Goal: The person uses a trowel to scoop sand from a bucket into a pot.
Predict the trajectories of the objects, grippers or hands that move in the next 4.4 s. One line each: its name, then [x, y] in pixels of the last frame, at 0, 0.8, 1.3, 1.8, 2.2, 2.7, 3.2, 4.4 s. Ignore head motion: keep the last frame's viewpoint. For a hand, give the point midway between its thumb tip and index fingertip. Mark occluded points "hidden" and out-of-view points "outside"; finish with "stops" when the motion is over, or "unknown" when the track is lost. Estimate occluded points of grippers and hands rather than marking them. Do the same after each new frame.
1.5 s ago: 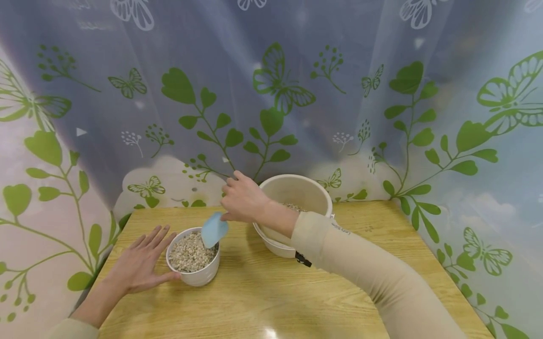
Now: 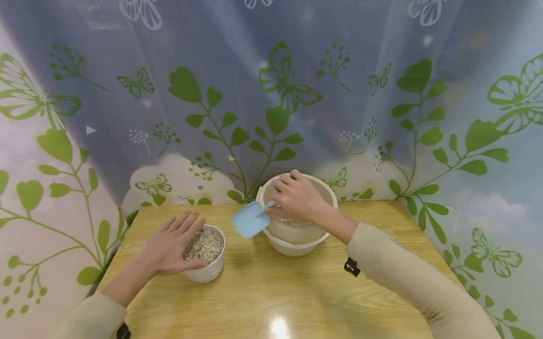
light blue plastic trowel: [253, 218] [293, 196] [300, 199] [303, 202] [301, 199] [300, 197] [301, 203] [295, 217]
left hand: [210, 236] [246, 219] [265, 214] [271, 209] [273, 206] unknown
right hand: [271, 203] [308, 184] [312, 184] [309, 188] [306, 187] [303, 185] [302, 192] [298, 207]

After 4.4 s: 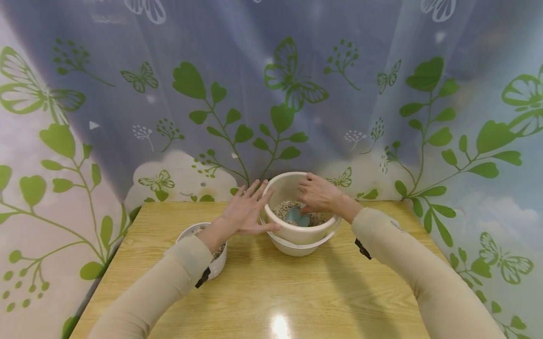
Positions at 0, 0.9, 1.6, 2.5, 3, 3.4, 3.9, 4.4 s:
light blue plastic trowel: [299, 217] [297, 217] [296, 215] [296, 211] [296, 210] [295, 209] [293, 207] [292, 205]
right hand: [302, 206] [301, 209] [302, 206] [308, 202] [310, 201] [311, 200] stops

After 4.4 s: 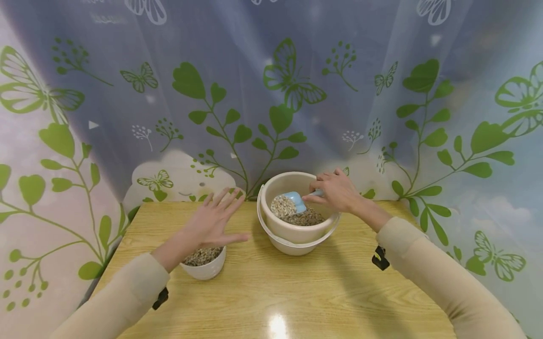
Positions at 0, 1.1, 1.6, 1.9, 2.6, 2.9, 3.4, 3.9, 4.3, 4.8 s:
light blue plastic trowel: [290, 204] [268, 211] [255, 219] [248, 224] [229, 230] [220, 234] [214, 237] [212, 237] stops
left hand: [248, 213] [216, 230] [202, 237] [194, 240] stops
right hand: [307, 196] [287, 202] [274, 209] [268, 213] [250, 216] [241, 220] [234, 223] [230, 222] stops

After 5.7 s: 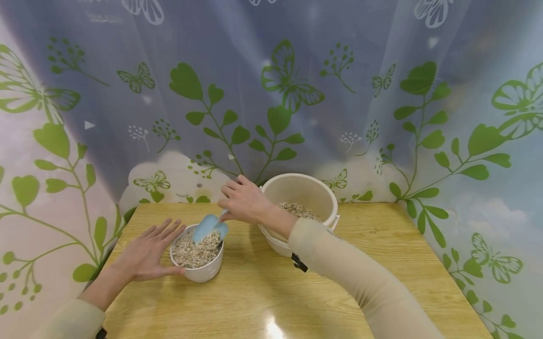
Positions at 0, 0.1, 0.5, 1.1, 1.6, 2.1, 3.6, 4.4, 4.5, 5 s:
light blue plastic trowel: [210, 230] [210, 228] [214, 224] [216, 218] [219, 220] [231, 222] [296, 205] [300, 215] stops
right hand: [227, 212] [227, 210] [229, 206] [231, 201] [235, 203] [251, 206] [312, 195] [310, 202] [308, 202] [305, 202]

